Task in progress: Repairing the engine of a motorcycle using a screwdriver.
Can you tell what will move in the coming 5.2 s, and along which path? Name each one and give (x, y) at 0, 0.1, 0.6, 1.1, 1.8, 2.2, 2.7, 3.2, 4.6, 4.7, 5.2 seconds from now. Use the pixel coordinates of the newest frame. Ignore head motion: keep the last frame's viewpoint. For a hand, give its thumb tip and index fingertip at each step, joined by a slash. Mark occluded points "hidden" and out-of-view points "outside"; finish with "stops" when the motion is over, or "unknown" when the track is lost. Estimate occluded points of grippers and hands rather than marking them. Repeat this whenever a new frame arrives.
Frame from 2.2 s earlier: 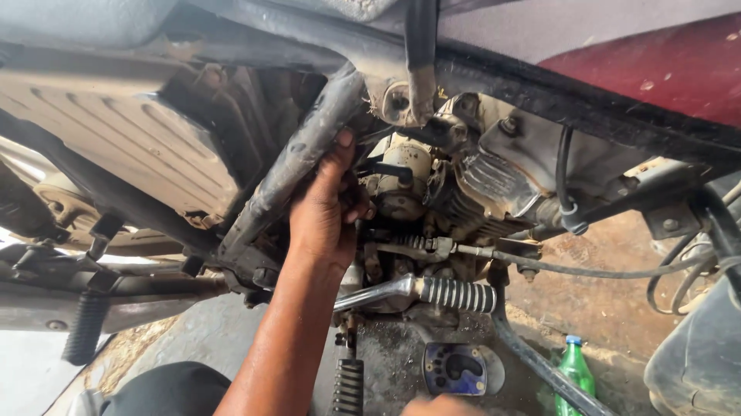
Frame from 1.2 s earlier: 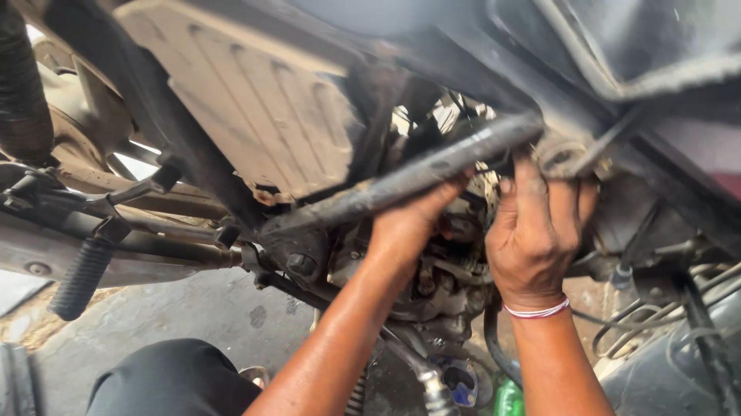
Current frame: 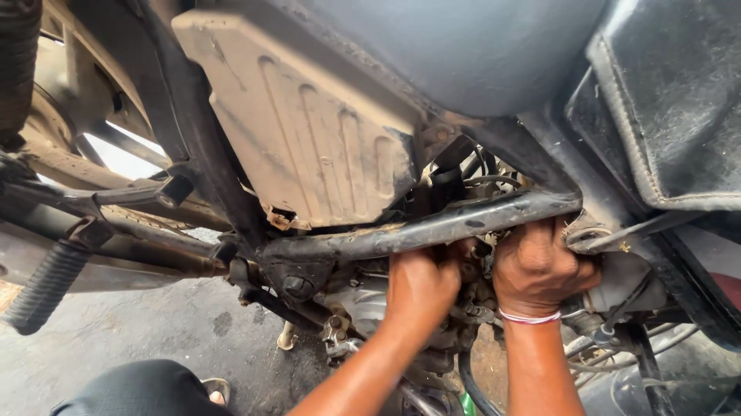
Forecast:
metal carburetor: (492, 196) (491, 194) (488, 188) (489, 203) (491, 192) (491, 204) (484, 200) (487, 212) (479, 209) stops
left hand: (489, 251)/(475, 230) (464, 249)/(460, 235) (449, 242)/(437, 224) (479, 246)/(456, 217) (467, 229)/(457, 210) (470, 241)/(466, 237) (469, 240)/(451, 202) (465, 239)/(444, 184) (448, 243)/(448, 234) (443, 243)/(448, 236) (441, 238)/(442, 221)
right hand: (530, 203)/(527, 196) (534, 204)/(530, 201) (529, 197)/(529, 208) (530, 225)/(519, 222) (491, 235)/(479, 227) (480, 234)/(477, 235) (479, 238)/(473, 238) (472, 241)/(480, 231) (468, 239)/(467, 229) (469, 237)/(468, 229) (465, 232)/(472, 219)

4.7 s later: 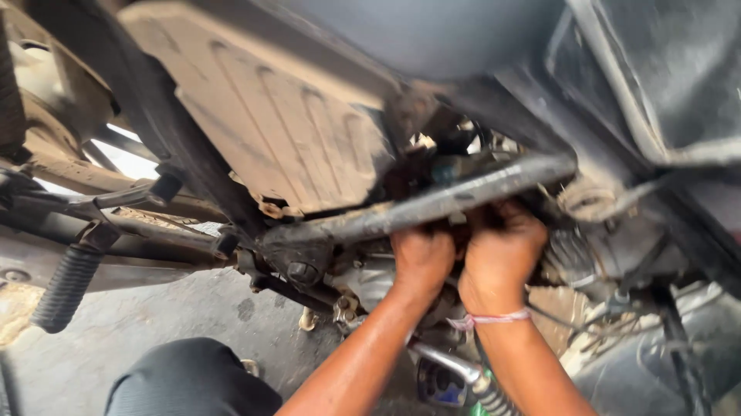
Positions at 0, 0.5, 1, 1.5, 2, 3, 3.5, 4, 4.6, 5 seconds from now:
metal carburetor: (472, 168) (470, 169) (472, 166) (464, 159) (470, 149) (470, 155) (469, 152) (472, 150) (475, 143) (478, 146)
left hand: (441, 213)/(445, 205) (437, 208)/(437, 191) (446, 209)/(451, 205) (441, 195)/(435, 181) (435, 192)/(430, 177) (445, 199)/(439, 177) (456, 194)/(447, 188) (418, 153)/(423, 159) (425, 170)/(426, 168) (440, 183)/(448, 173)
right hand: (464, 204)/(462, 196) (459, 199)/(465, 185) (472, 195)/(473, 186) (515, 197)/(555, 186) (474, 176)/(511, 146) (496, 169)/(515, 155) (486, 177)/(507, 153) (479, 171)/(507, 157) (484, 168)/(501, 161) (488, 169)/(505, 159)

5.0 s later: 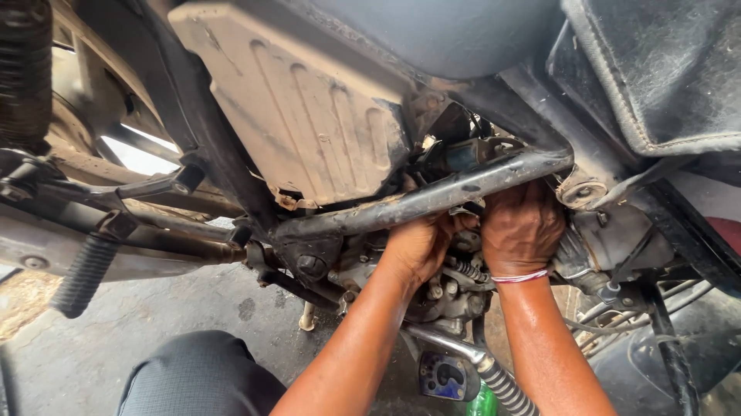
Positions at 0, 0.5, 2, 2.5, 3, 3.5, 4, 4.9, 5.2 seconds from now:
metal carburetor: (487, 155) (484, 155) (498, 161) (502, 158) (503, 160) (499, 169) (487, 160) stops
left hand: (450, 189)/(458, 180) (450, 181)/(446, 171) (457, 200)/(455, 189) (455, 209)/(454, 161) (486, 193)/(477, 172) (470, 188)/(457, 167) (459, 170)/(437, 174) (459, 173)/(426, 147) (460, 180)/(441, 155)
right hand: (497, 177)/(514, 168) (494, 180)/(509, 164) (500, 182)/(513, 171) (518, 183)/(529, 174) (522, 184)/(532, 175) (507, 187)/(522, 170) (499, 195)/(505, 185) (497, 204)/(489, 181) (495, 195)/(491, 169)

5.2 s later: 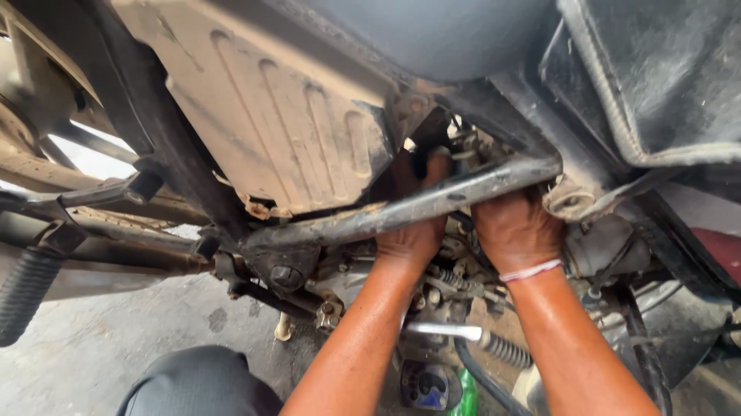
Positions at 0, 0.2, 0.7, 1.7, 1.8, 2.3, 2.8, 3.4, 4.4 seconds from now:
chrome kick-start lever with ribbed grip: (477, 335) (465, 305) stops
metal carburetor: (475, 154) (470, 156) (470, 157) (466, 152) (470, 151) (462, 147) (460, 141) (447, 137) (456, 137)
left hand: (446, 171)/(426, 146) (444, 177)/(439, 149) (447, 171)/(446, 152) (407, 158)/(419, 149) (412, 150)/(423, 141) (415, 147)/(428, 141) (405, 147)/(416, 130) (405, 152)/(399, 136) (402, 141)/(411, 123)
right hand: (481, 185)/(475, 159) (479, 182)/(485, 165) (454, 197)/(468, 173) (434, 144)/(480, 126) (438, 145)/(483, 130) (431, 156)/(477, 143) (421, 140)/(465, 127) (456, 126)/(459, 112) (441, 157)/(468, 138)

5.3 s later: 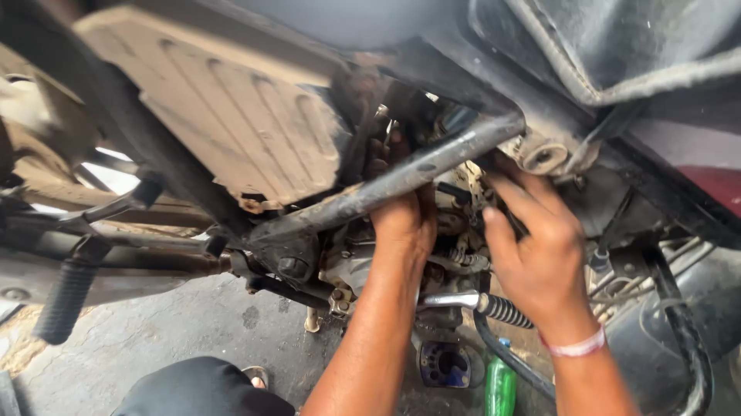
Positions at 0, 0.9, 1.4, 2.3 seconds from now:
left hand: (392, 142)/(393, 131) (402, 108)/(403, 99) (416, 122)/(426, 106) (414, 101)/(422, 85)
right hand: (492, 209)/(490, 172) (482, 254)/(480, 230) (507, 271)/(503, 257) (488, 322)/(501, 292)

